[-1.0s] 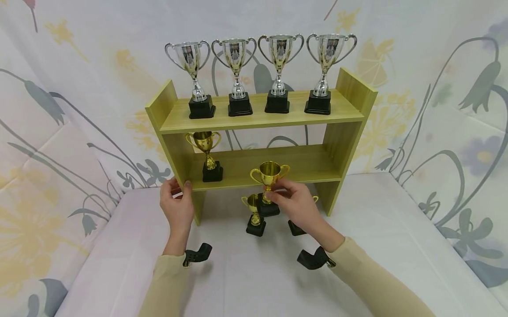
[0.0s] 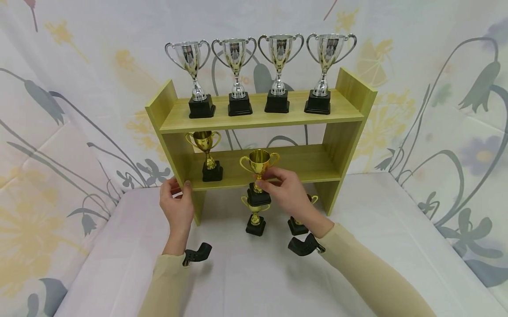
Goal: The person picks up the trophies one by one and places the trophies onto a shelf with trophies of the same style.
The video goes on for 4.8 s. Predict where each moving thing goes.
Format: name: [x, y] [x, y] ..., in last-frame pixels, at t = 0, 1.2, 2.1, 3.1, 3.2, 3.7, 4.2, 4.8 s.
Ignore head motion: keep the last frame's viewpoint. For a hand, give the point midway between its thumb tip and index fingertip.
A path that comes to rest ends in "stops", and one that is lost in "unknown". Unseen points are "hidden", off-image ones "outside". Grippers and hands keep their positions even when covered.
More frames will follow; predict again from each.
small gold trophy: [259, 177] [254, 161] [249, 156] [243, 155] stops
right hand: [259, 180] [255, 164] [249, 159] [243, 156] stops

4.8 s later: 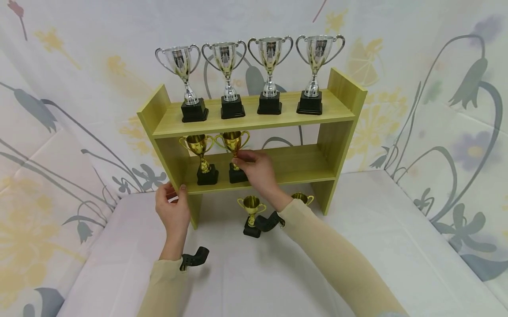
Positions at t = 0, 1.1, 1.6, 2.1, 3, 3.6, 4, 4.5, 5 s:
right hand: [236, 156] [239, 156] [246, 159] [250, 165] [255, 181] [253, 194] [253, 198] [253, 200] [253, 203]

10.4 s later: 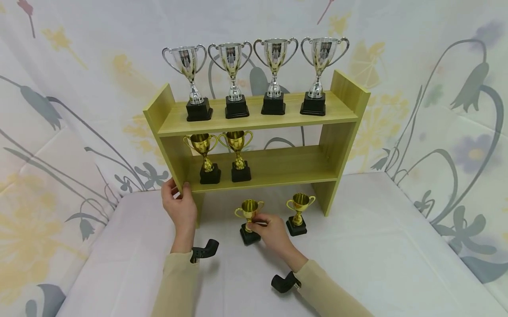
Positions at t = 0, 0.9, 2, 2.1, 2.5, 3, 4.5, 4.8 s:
small gold trophy: [250, 222] [254, 215] [258, 205] [259, 204] [261, 201] [263, 196] [274, 176] [273, 173]
right hand: [250, 223] [253, 217] [258, 208] [258, 207] [260, 204] [263, 198] [274, 180] [273, 176]

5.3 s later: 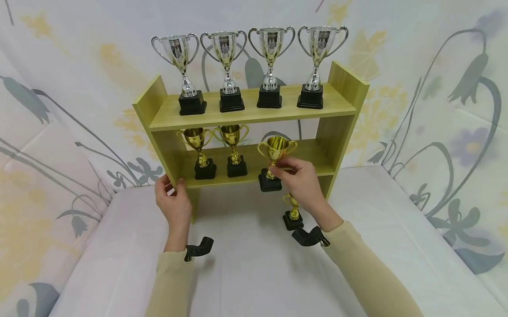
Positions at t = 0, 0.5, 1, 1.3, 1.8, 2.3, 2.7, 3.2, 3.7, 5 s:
small gold trophy: [273, 164] [272, 162] [271, 159] [270, 156] [271, 152] [269, 152] stops
right hand: [272, 168] [271, 166] [270, 162] [270, 160] [270, 155] [269, 153] [268, 151] stops

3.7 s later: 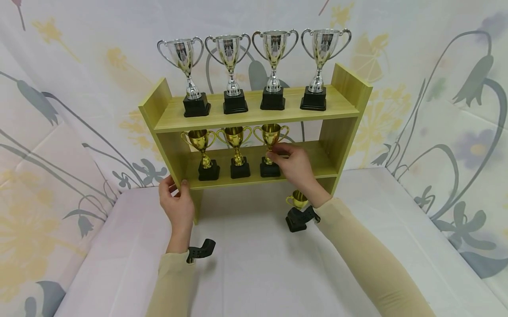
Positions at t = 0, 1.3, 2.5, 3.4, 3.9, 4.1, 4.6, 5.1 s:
right hand: [270, 152] [271, 151] [275, 153] [282, 160] [288, 168] [291, 172] [302, 186] [310, 198]

